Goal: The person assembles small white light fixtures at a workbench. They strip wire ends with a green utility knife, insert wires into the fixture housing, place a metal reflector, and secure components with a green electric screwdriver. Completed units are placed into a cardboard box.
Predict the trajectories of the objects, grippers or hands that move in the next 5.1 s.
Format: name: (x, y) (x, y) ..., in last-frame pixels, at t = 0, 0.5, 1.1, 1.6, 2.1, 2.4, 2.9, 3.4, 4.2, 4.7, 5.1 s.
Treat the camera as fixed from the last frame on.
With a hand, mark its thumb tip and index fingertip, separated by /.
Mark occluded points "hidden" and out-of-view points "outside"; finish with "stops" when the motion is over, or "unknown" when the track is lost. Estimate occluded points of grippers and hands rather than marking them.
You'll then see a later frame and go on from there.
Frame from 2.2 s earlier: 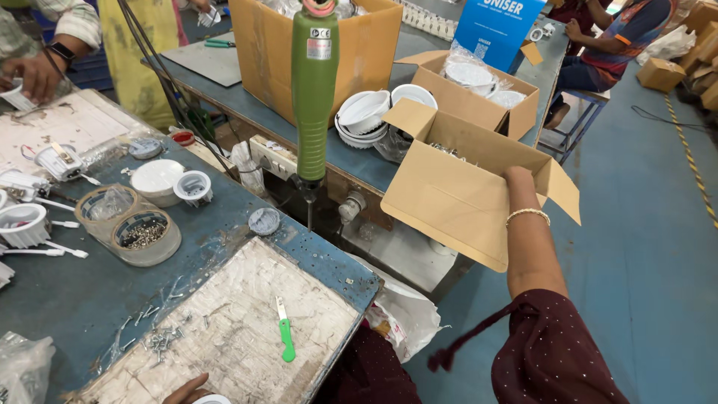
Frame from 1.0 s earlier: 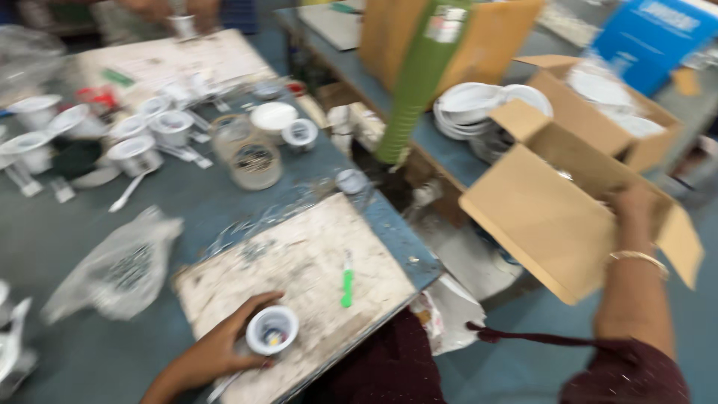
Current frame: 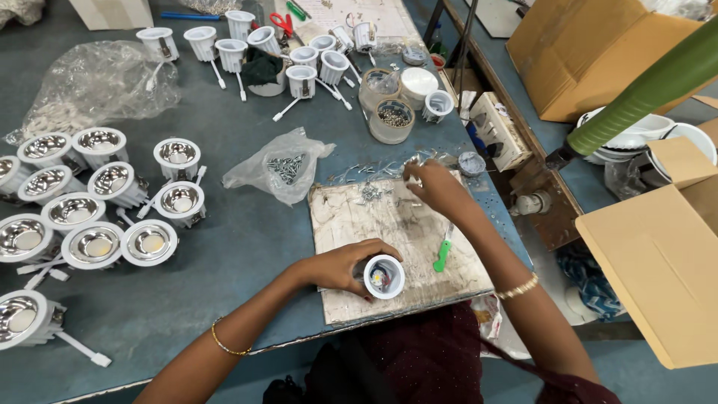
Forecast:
white light fixture housing with wire: (383, 276) (386, 281) (392, 280) (393, 279) (395, 277) (398, 278) (397, 278) (398, 273) (406, 258) (403, 248) (406, 252)
shiny metal reflector: hidden hidden (439, 265) (407, 279) (401, 277) (403, 279) (402, 279) (403, 273) hidden hidden hidden
shiny metal reflector: (414, 174) (403, 162) stops
left hand: (371, 305)/(398, 262) (374, 310)/(402, 265) (381, 311)/(405, 263) (385, 311)/(409, 259) (387, 309)/(410, 257) (388, 308)/(412, 258) (388, 308)/(414, 257) (390, 305)/(411, 254) (392, 259)/(412, 234) (394, 259)/(402, 235) (388, 236)/(403, 240)
right hand: (407, 188)/(405, 177) (412, 210)/(407, 179) (428, 283)/(436, 244) (400, 305)/(404, 259) (389, 301)/(400, 251) (400, 299)/(401, 254) (400, 298)/(402, 259) (403, 303)/(400, 265) (407, 285)/(428, 249) (420, 264)/(420, 246) (428, 265)/(422, 251)

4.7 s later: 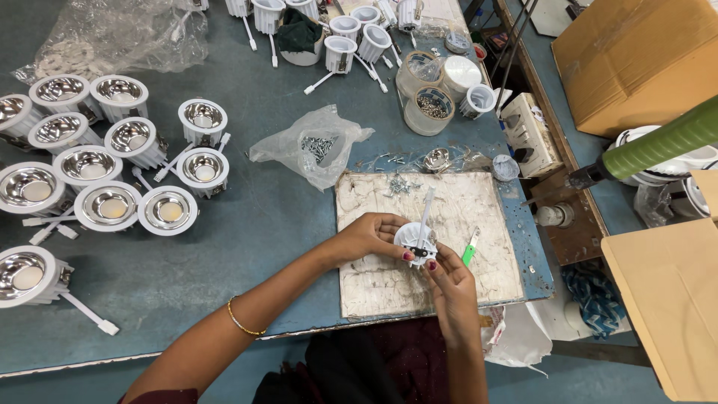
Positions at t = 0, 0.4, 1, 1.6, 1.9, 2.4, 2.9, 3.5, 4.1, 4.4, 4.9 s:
white light fixture housing with wire: (415, 245) (418, 249) (414, 245) (410, 243) (410, 241) (410, 279) (413, 279) (415, 275) (416, 276) (416, 266) (413, 254)
left hand: (406, 255)/(416, 231) (404, 231)/(417, 237) (410, 261)/(419, 231) (409, 251)/(416, 233) (410, 252)/(418, 238) (403, 289)/(419, 258) (410, 284)/(423, 262) (412, 276)/(426, 263) (414, 280)/(424, 269) (413, 268)/(423, 257) (410, 254)/(421, 250)
right hand: (430, 263)/(432, 244) (438, 265)/(433, 249) (433, 261)/(429, 249) (424, 265)/(418, 257) (417, 266)/(412, 255) (434, 275)/(421, 270) (433, 282)/(426, 270) (437, 283)/(420, 262) (436, 282)/(423, 264) (437, 278)/(448, 256) (401, 273)/(430, 239)

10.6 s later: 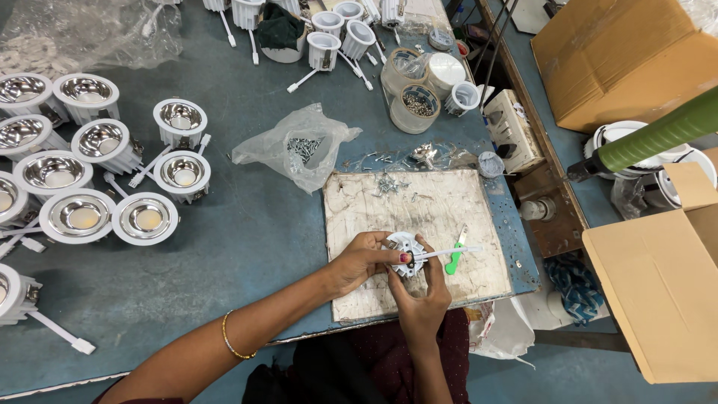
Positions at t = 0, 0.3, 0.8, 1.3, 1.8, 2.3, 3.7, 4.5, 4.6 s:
right hand: (389, 271)/(421, 239) (389, 271)/(420, 238) (397, 283)/(418, 241) (397, 290)/(412, 250) (394, 287)/(411, 243) (390, 281)/(412, 241) (393, 283)/(414, 240) (418, 199)/(421, 194) (431, 205)/(434, 200)

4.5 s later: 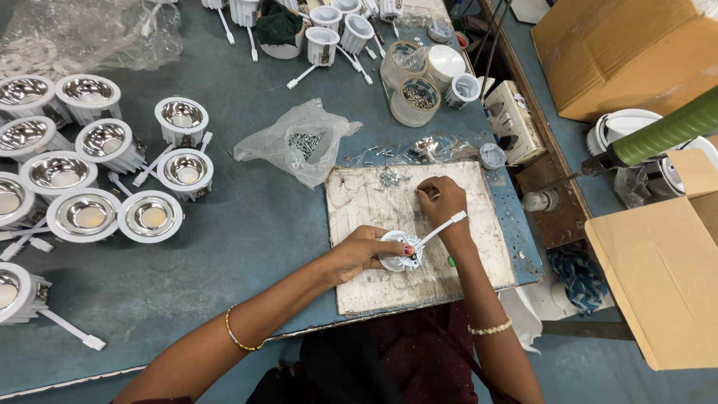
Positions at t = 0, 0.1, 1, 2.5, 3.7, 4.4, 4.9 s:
white light fixture housing with wire: (399, 251) (400, 252) (406, 267) (410, 272) (414, 270) (412, 261) (416, 285)
small metal screw: (422, 191) (432, 196) (424, 278) (425, 271) (426, 271) hidden hidden
left hand: (406, 250)/(411, 249) (406, 250)/(412, 250) (413, 262)/(416, 264) (419, 279)/(421, 272) (424, 281)/(423, 270) (417, 259)/(424, 257) (417, 279)/(427, 282)
right hand: (421, 192)/(423, 188) (434, 198)/(436, 193) (426, 290)/(428, 279) (435, 272)/(429, 268) (431, 269)/(429, 264) (466, 267)/(460, 260) (436, 304)/(429, 294)

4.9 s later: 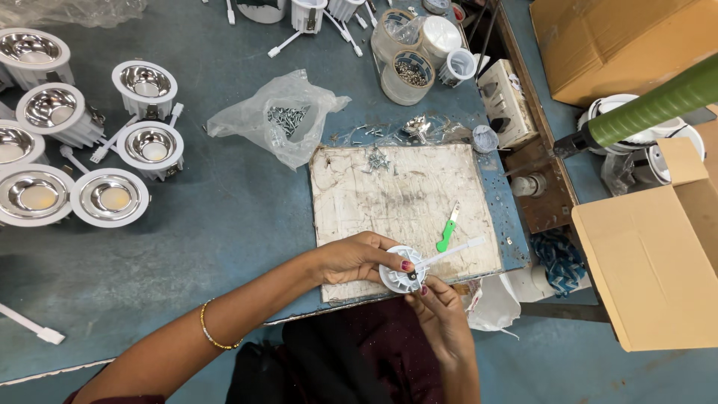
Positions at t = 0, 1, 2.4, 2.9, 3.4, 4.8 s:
white light fixture housing with wire: (403, 269) (401, 284) (394, 286) (390, 285) (383, 275) (403, 280)
green electric screwdriver: (656, 105) (656, 105) (656, 105) (656, 105) outside (590, 227)
left hand: (404, 264)/(414, 267) (394, 291)/(414, 242) (388, 313)/(417, 271) (381, 309)/(410, 272) (375, 296)/(402, 262) (394, 303)/(423, 264)
right hand: (422, 288)/(415, 278) (410, 311)/(405, 303) (397, 311)/(387, 308) (467, 298)/(455, 300) outside/(663, 85) (671, 252)/(576, 216)

